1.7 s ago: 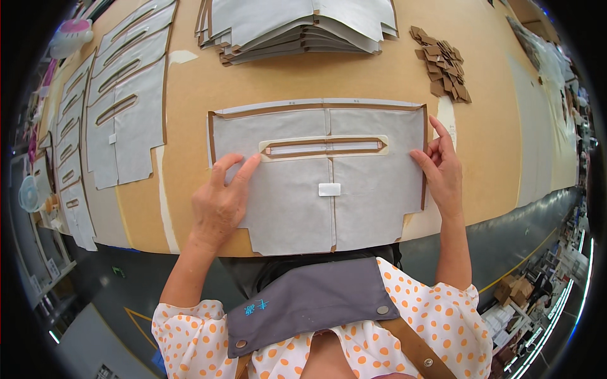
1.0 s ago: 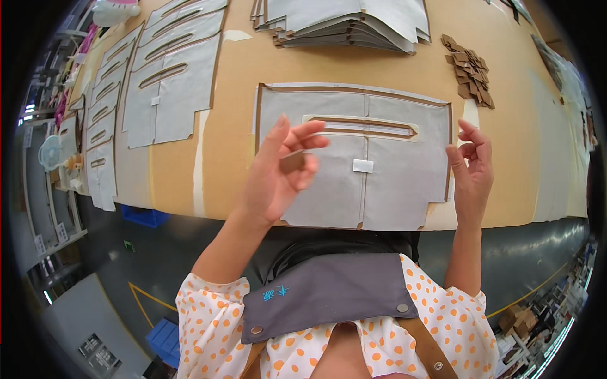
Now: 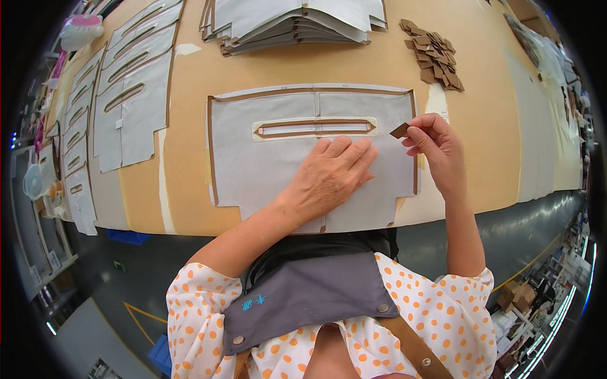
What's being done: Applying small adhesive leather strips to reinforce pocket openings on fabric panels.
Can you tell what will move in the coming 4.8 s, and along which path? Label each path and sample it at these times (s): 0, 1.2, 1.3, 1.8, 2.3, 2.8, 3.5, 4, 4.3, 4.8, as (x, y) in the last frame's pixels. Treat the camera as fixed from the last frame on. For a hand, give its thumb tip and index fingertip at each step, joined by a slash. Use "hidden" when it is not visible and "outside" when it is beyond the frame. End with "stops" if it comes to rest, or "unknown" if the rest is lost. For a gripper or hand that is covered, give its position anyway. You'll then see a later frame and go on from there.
small brown leather strip: (400, 131) (374, 127) stops
bunch of brown leather strips: hidden hidden hidden hidden hidden hidden hidden (434, 47) (433, 41) (371, 110)
left hand: (364, 178)/(371, 152) (359, 179)/(370, 153) (359, 179)/(370, 153) (359, 179)/(370, 154) (360, 179)/(371, 153) (362, 176)/(374, 152) (367, 118)/(362, 89) (367, 129)/(359, 104) (353, 143)/(348, 120) (331, 82)/(365, 83)
right hand: (410, 127)/(409, 128) (380, 117)/(385, 123) (380, 117)/(385, 124) (380, 117)/(386, 124) (380, 117)/(386, 123) (381, 113)/(388, 116) (370, 163)/(370, 136) (429, 41)/(432, 36) (434, 36)/(434, 30) (392, 98)/(378, 89)

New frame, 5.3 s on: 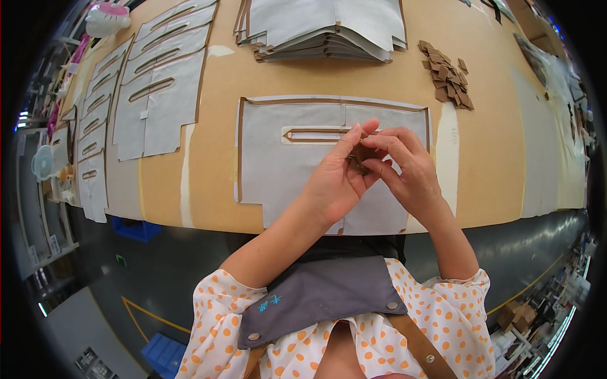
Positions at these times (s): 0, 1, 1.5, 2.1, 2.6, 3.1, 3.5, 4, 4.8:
small brown leather strip: hidden (335, 170) (290, 151) (287, 141) stops
bunch of brown leather strips: (360, 157) (296, 174) (251, 153) (253, 130) (254, 132) (253, 132) (254, 133) stops
left hand: (347, 128)/(373, 125) (325, 167)/(326, 169) (283, 151)/(281, 149) (279, 137)/(276, 139) stops
right hand: (371, 162)/(370, 142) (351, 187)/(349, 183) (325, 178)/(323, 167) (317, 188)/(307, 163) (317, 188)/(307, 164) (317, 188)/(307, 163) (316, 187)/(306, 163) (316, 188)/(306, 162) (300, 189)/(292, 148)

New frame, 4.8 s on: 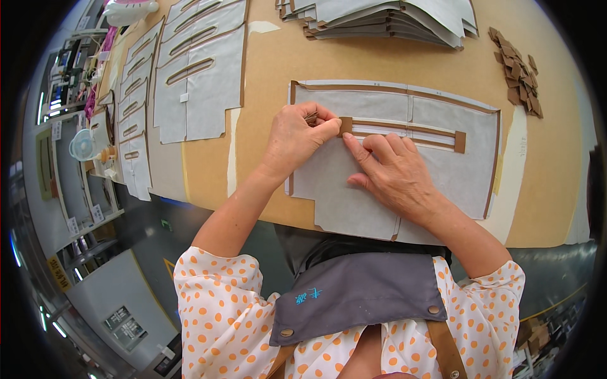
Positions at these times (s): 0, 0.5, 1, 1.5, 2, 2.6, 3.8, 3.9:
grey fabric panel with brown trim and pocket slot: (394, 154) (394, 154) (394, 154) (394, 154) (394, 154) (394, 154) (426, 137) (429, 128)
small brown leather strip: (460, 142) (460, 142) (460, 142) (460, 142) (460, 142) (460, 142) (533, 164) (554, 184)
small brown leather strip: (345, 126) (344, 125) (344, 125) hidden hidden (344, 124) (331, 96) (321, 97)
left hand: (336, 122)/(331, 124) (339, 122)/(330, 118) (339, 121)/(329, 118) (347, 149)/(350, 123) (341, 149)/(348, 124) (339, 146)/(345, 120) (273, 109)/(271, 99) (259, 111)/(255, 99)
right hand: (356, 184)/(350, 140) (354, 182)/(350, 138) (354, 180)/(350, 137) (454, 167)/(462, 135) (447, 172)/(455, 137) (450, 168)/(458, 135) (561, 181)/(565, 162) (575, 195)/(579, 176)

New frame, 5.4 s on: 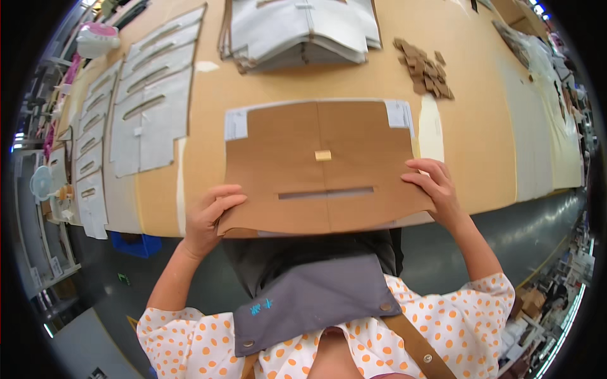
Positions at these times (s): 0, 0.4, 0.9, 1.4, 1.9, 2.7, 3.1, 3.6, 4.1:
grey fabric panel with brown trim and pocket slot: (322, 171) (309, 17) (304, 15) stops
grey fabric panel with brown trim and pocket slot: (148, 123) (148, 123) (148, 123) (148, 123) (159, 128) (174, 193) (181, 205) (175, 212) (326, 161)
overlapping set of grey slotted fabric panels: (158, 55) (158, 55) (158, 55) (158, 55) (160, 61) (149, 110) (154, 135) stops
small brown leather strip: hidden outside (347, 3) hidden hidden hidden hidden hidden hidden
small brown leather strip: hidden (226, 0) (265, 4) (265, 4) (265, 4) (265, 4) (265, 4) (265, 4) hidden
left hand: (237, 207)/(243, 195) (184, 4)/(185, 11) (199, 39)/(195, 37) (121, 110)/(116, 109) (129, 100)/(123, 109) (123, 153)/(122, 164) (117, 168)/(118, 177) (82, 201)/(94, 195) (221, 165)/(232, 147)
right hand: (413, 187)/(406, 172) outside outside (196, 39)/(219, 25) (197, 35)/(208, 33) (198, 87)/(198, 84) (210, 99)/(214, 82) (198, 189)/(199, 175) (402, 111)/(398, 102)

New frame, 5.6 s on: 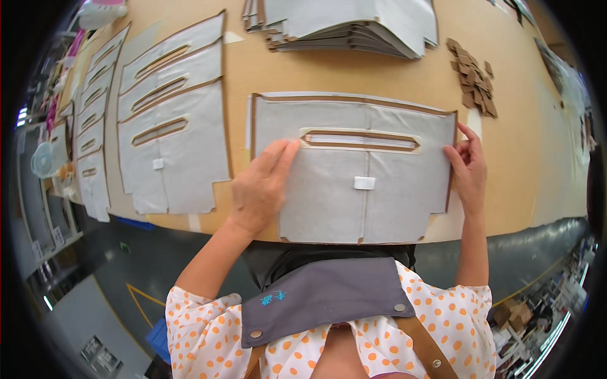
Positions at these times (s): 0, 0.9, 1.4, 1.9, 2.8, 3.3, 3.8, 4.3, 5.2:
bunch of brown leather strips: hidden hidden hidden hidden (294, 186) (357, 205) hidden hidden hidden
small brown leather strip: hidden hidden hidden hidden hidden hidden (446, 167) (423, 150) (417, 147)
left hand: (276, 169)/(298, 144) (272, 160)/(292, 140) (273, 165)/(298, 141) (270, 162)/(293, 139) (296, 147)/(321, 140) (365, 171)/(383, 156) (399, 185)/(409, 171) (387, 184)/(405, 169) (388, 187)/(408, 169)
right hand: (448, 148)/(459, 126) (443, 148)/(457, 127) (446, 149)/(459, 128) (447, 144)/(461, 127) (448, 168)/(454, 152) (363, 213)/(370, 200) (452, 160)/(451, 157) (430, 138)/(432, 145) (422, 136)/(426, 142)

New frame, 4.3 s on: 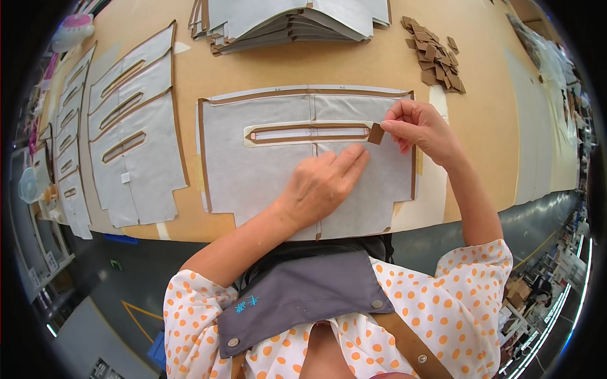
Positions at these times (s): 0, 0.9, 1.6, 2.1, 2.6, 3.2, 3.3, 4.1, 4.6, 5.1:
bunch of brown leather strips: hidden hidden hidden hidden hidden hidden hidden (309, 155) (305, 189) (310, 205)
left hand: (344, 174)/(361, 156) (345, 177)/(364, 156) (346, 176)/(364, 157) (348, 176)/(364, 157) (349, 177)/(364, 158) (352, 152)/(362, 140) (359, 132)/(357, 121) (307, 106)/(339, 114) (305, 154)/(332, 143) (308, 162)/(332, 154)

